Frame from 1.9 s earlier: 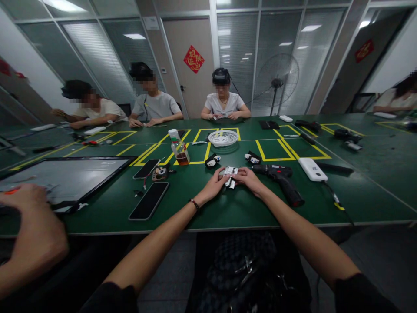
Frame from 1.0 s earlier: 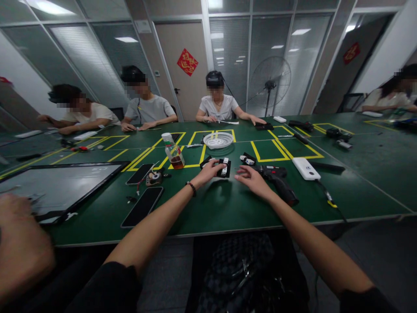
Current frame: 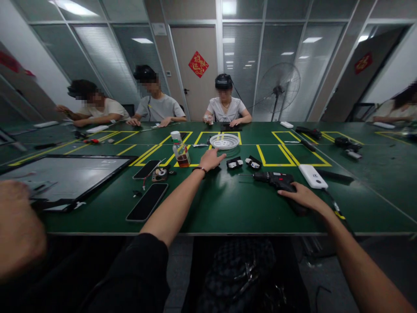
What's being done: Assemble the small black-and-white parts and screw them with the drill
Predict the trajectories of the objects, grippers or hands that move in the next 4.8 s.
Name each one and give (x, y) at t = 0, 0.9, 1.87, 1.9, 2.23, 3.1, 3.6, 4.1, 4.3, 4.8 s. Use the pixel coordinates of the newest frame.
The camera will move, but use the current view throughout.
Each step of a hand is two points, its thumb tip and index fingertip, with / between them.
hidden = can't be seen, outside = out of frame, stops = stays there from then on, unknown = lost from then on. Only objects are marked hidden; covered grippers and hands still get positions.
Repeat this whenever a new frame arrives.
small black-and-white part: hidden (213, 163) (203, 173) (203, 173) (205, 174) (205, 169) (212, 170) stops
black cordless drill: (284, 184) (281, 183) (260, 174) (260, 174) (259, 175) (259, 183) (258, 184) stops
left hand: (227, 157)/(221, 152) (214, 159)/(215, 164) (203, 167)/(209, 171) (203, 167)/(209, 171) (204, 168)/(210, 172) (211, 170)/(207, 162) (216, 168)/(219, 165) (216, 171)/(219, 169) (217, 172)/(217, 169) (217, 173)/(215, 168)
right hand: (283, 193)/(287, 188) (280, 191)/(285, 187) (261, 173)/(256, 176) (261, 174)/(256, 176) (259, 177)/(253, 176) (257, 182)/(262, 190) (230, 172)/(226, 167) (223, 175)/(216, 171) stops

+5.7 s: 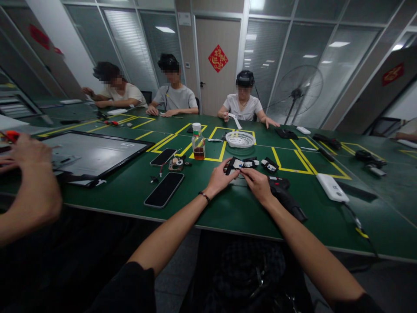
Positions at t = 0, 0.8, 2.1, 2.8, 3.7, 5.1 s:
small black-and-white part: (234, 166) (225, 163) (224, 162) (226, 163) stops
left hand: (239, 172)/(232, 159) (227, 162)/(225, 160) (230, 167)/(222, 157) (232, 168)/(223, 157) (232, 168)/(224, 158) (232, 168)/(224, 161)
right hand: (245, 175)/(240, 170) (280, 197)/(287, 191) (285, 189)/(279, 187) (283, 192)/(276, 190) stops

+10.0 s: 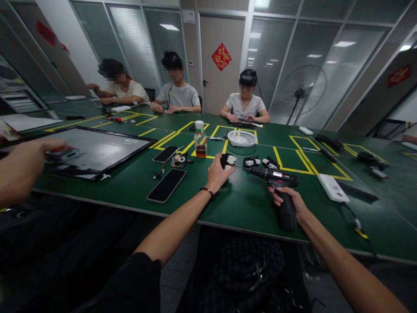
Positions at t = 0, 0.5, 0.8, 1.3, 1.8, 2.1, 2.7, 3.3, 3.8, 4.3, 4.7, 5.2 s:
small black-and-white part: (228, 161) (228, 162) (229, 165) (233, 172) (234, 165) (227, 159) (228, 161) (236, 157) (236, 159) (239, 162) stops
black cordless drill: (281, 184) (283, 183) (298, 186) (312, 191) (310, 189) stops
left hand: (233, 167)/(225, 154) (233, 165)/(224, 157) (233, 170)/(227, 159) (233, 181)/(236, 162) (233, 174)/(235, 155) (230, 165)/(225, 154) (227, 160)/(227, 161) (240, 161)/(237, 157) (242, 166)/(233, 154) (246, 170)/(236, 156) stops
right hand: (279, 189)/(275, 188) (282, 187)/(276, 187) (295, 191)/(288, 190) (311, 190)/(308, 194) (306, 187)/(314, 196) (299, 185)/(306, 186) (240, 177)/(240, 174) (249, 156)/(247, 159) (249, 158)/(246, 163) (249, 162)/(245, 163) (246, 165)/(243, 163) (246, 164)/(244, 163)

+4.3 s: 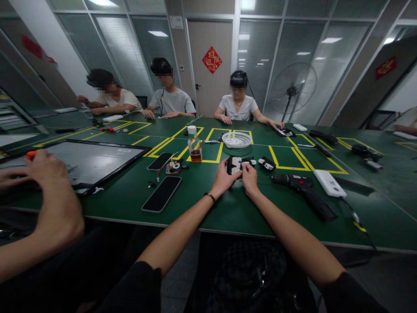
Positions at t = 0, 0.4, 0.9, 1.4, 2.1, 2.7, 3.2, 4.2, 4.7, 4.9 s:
small black-and-white part: (233, 165) (232, 165) (232, 166) (233, 165) (233, 165) (230, 164) (224, 163) (230, 165) stops
left hand: (241, 172)/(230, 159) (239, 172)/(229, 160) (239, 172)/(229, 160) (238, 173)/(230, 161) (239, 172)/(232, 160) (232, 166)/(231, 162) (225, 162)/(225, 161) (233, 169)/(227, 160) stops
right hand: (243, 165)/(240, 166) (241, 168)/(238, 165) (240, 167)/(238, 166) (241, 166)/(241, 165) (240, 167)/(241, 167) (240, 168)/(240, 168) (242, 180)/(242, 180) (238, 169)/(238, 171) stops

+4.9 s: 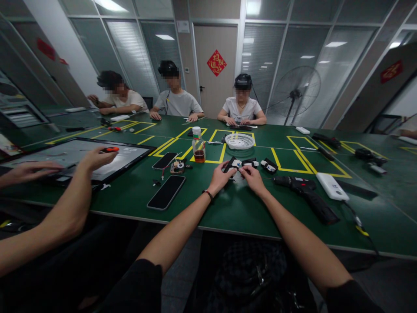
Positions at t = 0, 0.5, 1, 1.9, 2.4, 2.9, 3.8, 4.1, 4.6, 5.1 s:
small black-and-white part: (233, 165) (233, 165) (234, 165) (235, 168) (236, 166) (235, 166) (232, 165) (234, 167) (238, 169) (239, 171)
left hand: (236, 170)/(231, 161) (236, 170)/(230, 161) (237, 170)/(232, 163) (237, 169)/(237, 168) (238, 170)/(236, 164) (238, 170)/(234, 163) (234, 166)/(234, 165) (235, 167)/(234, 165) (238, 170)/(238, 168) (240, 173)/(241, 170)
right hand: (241, 169)/(240, 172) (241, 170)/(240, 172) (241, 170)/(242, 171) (241, 171)/(241, 169) (242, 171)/(242, 169) (242, 172)/(242, 169) (236, 181)/(235, 181) (241, 177)/(240, 177) (249, 163)/(246, 163) (241, 168)/(239, 168)

